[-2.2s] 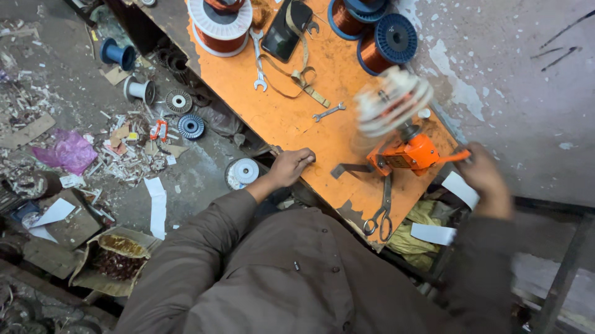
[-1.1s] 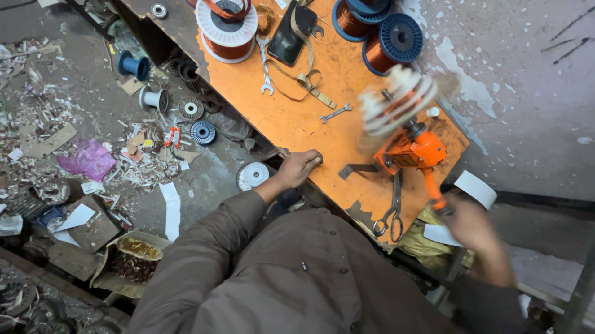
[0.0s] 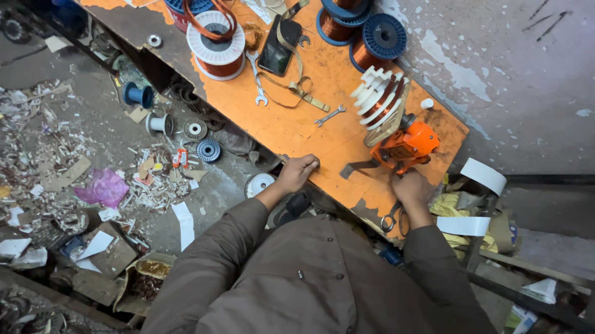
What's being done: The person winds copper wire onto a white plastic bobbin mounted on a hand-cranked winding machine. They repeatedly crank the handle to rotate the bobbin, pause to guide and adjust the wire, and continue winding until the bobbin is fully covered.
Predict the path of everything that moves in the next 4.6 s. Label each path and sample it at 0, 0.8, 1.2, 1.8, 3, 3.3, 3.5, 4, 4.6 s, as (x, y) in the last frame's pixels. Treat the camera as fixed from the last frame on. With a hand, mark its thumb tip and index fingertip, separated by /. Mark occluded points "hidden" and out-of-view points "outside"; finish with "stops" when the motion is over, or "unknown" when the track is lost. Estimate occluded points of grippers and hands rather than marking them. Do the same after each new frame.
orange crank handle with black grip: (400, 171) (415, 186) stops
white stepped bobbin on wooden plate: (382, 102) (384, 99) (380, 111) (376, 113) (375, 112) (374, 112) (374, 110) (376, 109) (380, 107)
left hand: (316, 165)/(315, 167) (285, 185)/(285, 195) (274, 197)/(273, 205) (269, 204)/(265, 213) (267, 208)/(261, 219) (267, 209)/(261, 219) (264, 212)/(257, 223) (247, 236)/(235, 236) (345, 161)/(348, 146)
right hand: (392, 171)/(404, 173) (448, 146)/(451, 136) (416, 111)/(414, 101) (424, 108)/(414, 104) (420, 103)/(413, 99) (422, 100)/(414, 99) (422, 99)/(414, 97) (419, 101)/(412, 97) (422, 116)/(428, 102)

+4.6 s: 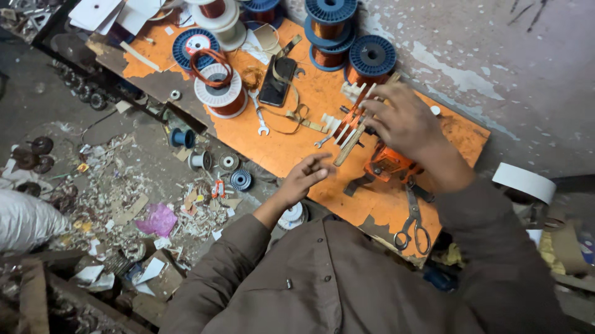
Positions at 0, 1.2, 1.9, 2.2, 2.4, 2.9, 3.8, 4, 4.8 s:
orange crank handle with black grip: (418, 191) (458, 190) (411, 177) (419, 178) (416, 175) (404, 168) (404, 172) (406, 172) (418, 194)
white stepped bobbin on wooden plate: (352, 119) (384, 114) (384, 107) (386, 109) (378, 105) (359, 99) (365, 107) (367, 105) (374, 110)
left hand: (323, 173)/(326, 159) (320, 179)/(324, 182) (320, 179)/(322, 182) (322, 181)/(327, 183) (323, 181)/(326, 185) (314, 175)/(319, 179) (314, 175)/(315, 179) (316, 175)/(317, 180) (320, 178)/(322, 182)
right hand: (375, 120)/(375, 107) (453, 201)/(471, 194) (405, 177)/(418, 179) (397, 174)/(408, 175) (391, 164)/(399, 163) (391, 166)/(395, 161) (396, 180)/(408, 185) (399, 180)/(410, 182) (406, 210)/(420, 210)

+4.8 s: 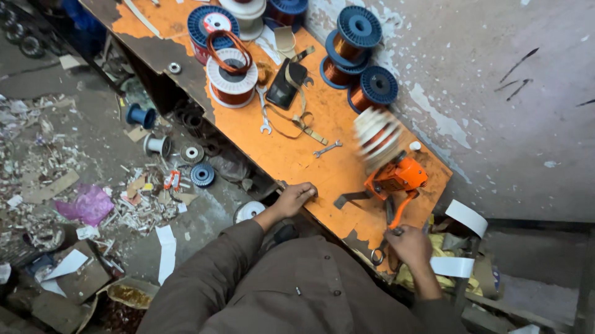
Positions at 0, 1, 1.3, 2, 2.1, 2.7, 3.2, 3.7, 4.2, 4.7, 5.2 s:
orange crank handle with black grip: (396, 221) (427, 219) (430, 182) (447, 183) (433, 182) (394, 203) (391, 206) (401, 232) stops
white stepped bobbin on wooden plate: (379, 137) (376, 138) (376, 141) (376, 138) (377, 139) (370, 142) (369, 138) (367, 153) stops
large metal scissors: (385, 243) (385, 243) (385, 243) (385, 243) (385, 243) (385, 243) (385, 243) (384, 249) (433, 258) (432, 189) (429, 182)
left hand: (313, 192)/(313, 196) (312, 195)/(312, 199) (311, 195)/(312, 200) (309, 197)/(310, 201) (309, 197)/(310, 201) (308, 196)/(308, 201) (310, 193)/(309, 198) (319, 160)/(316, 149) (360, 146)/(362, 144) (370, 146)/(371, 142) (375, 139)/(374, 136)
right hand: (386, 233)/(396, 236) (424, 231)/(436, 227) (420, 183)/(427, 183) (446, 191)/(453, 185) (430, 187)/(436, 182) (384, 200)/(392, 210) (381, 206)/(389, 211) (367, 265)/(381, 275) (415, 273)/(411, 270) (413, 226)/(446, 213) (424, 224)/(446, 220)

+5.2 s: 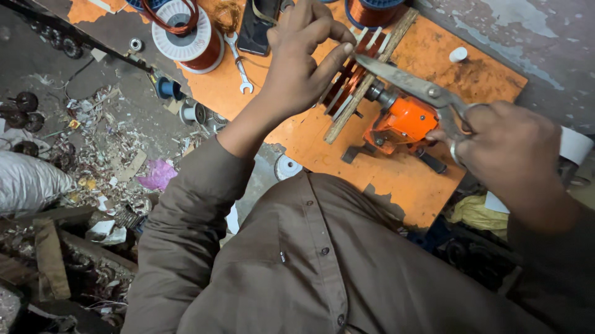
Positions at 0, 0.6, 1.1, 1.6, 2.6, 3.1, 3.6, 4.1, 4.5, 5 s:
white stepped bobbin on wooden plate: (358, 71) (358, 71) (358, 71) (358, 71) (348, 61) (352, 63) (349, 66) (349, 69) (349, 69) (348, 61)
large metal scissors: (431, 95) (441, 126) hidden hidden (425, 109) (425, 109) (425, 109) (425, 109) hidden hidden
left hand: (345, 50)/(340, 46) (338, 87)/(336, 76) (346, 103)/(339, 88) (330, 96)/(315, 70) (342, 86)/(333, 71) (343, 76)/(339, 76) (361, 81)/(362, 59) (348, 66)/(342, 56) (346, 63)/(353, 41) (352, 75)/(345, 55)
right hand: (445, 147)/(477, 135) (442, 145)/(454, 140) (362, 98)/(361, 83) (373, 84)/(381, 74) (370, 25)/(372, 18) (358, 33)/(353, 25) (359, 44)/(351, 40) (368, 66)/(372, 51) (354, 73)/(357, 63) (355, 58)/(362, 51)

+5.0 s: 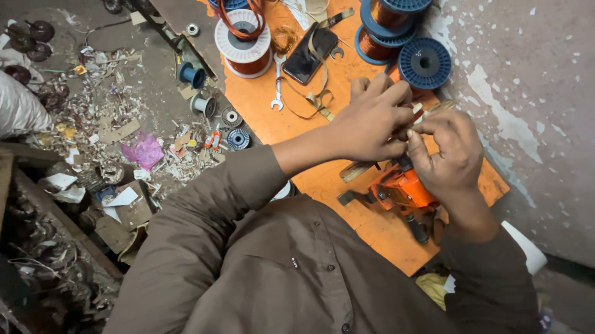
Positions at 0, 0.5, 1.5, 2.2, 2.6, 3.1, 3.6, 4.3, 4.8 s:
white stepped bobbin on wooden plate: (398, 130) (409, 126) (414, 130) (387, 144) (387, 131) (389, 131) (390, 134) (421, 126) (439, 120)
left hand: (404, 145)/(405, 127) (398, 139)/(405, 122) (401, 141)/(406, 129) (407, 128)/(419, 116) (400, 139)/(403, 124) (403, 125)/(407, 109) (404, 140)/(402, 123) (404, 132)/(420, 127) (412, 136)/(414, 128)
right hand: (412, 133)/(421, 130) (417, 137)/(424, 133) (417, 138)/(425, 136) (411, 132)/(421, 131) (414, 124)/(424, 126) (405, 127)/(413, 126) (410, 122)/(419, 127) (430, 135)/(440, 137) (428, 148)/(438, 148)

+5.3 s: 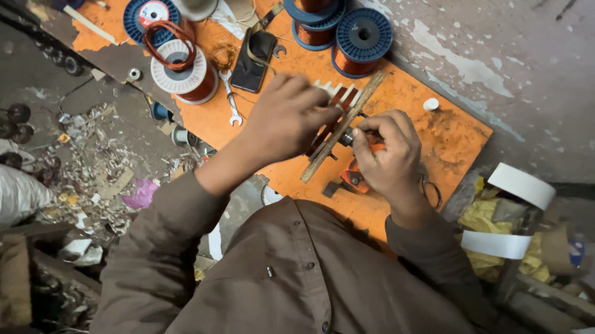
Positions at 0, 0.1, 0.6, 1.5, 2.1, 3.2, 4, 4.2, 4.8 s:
left hand: (331, 126)/(336, 113) (336, 130)/(328, 116) (335, 129)/(336, 119) (336, 128)/(348, 112) (333, 119)/(332, 113) (336, 130)/(343, 116) (333, 123)/(334, 115) (332, 126)/(342, 114) (322, 116)/(324, 105)
right hand: (357, 130)/(365, 129) (356, 130)/(365, 129) (355, 133)/(364, 132) (356, 132)/(366, 103) stops

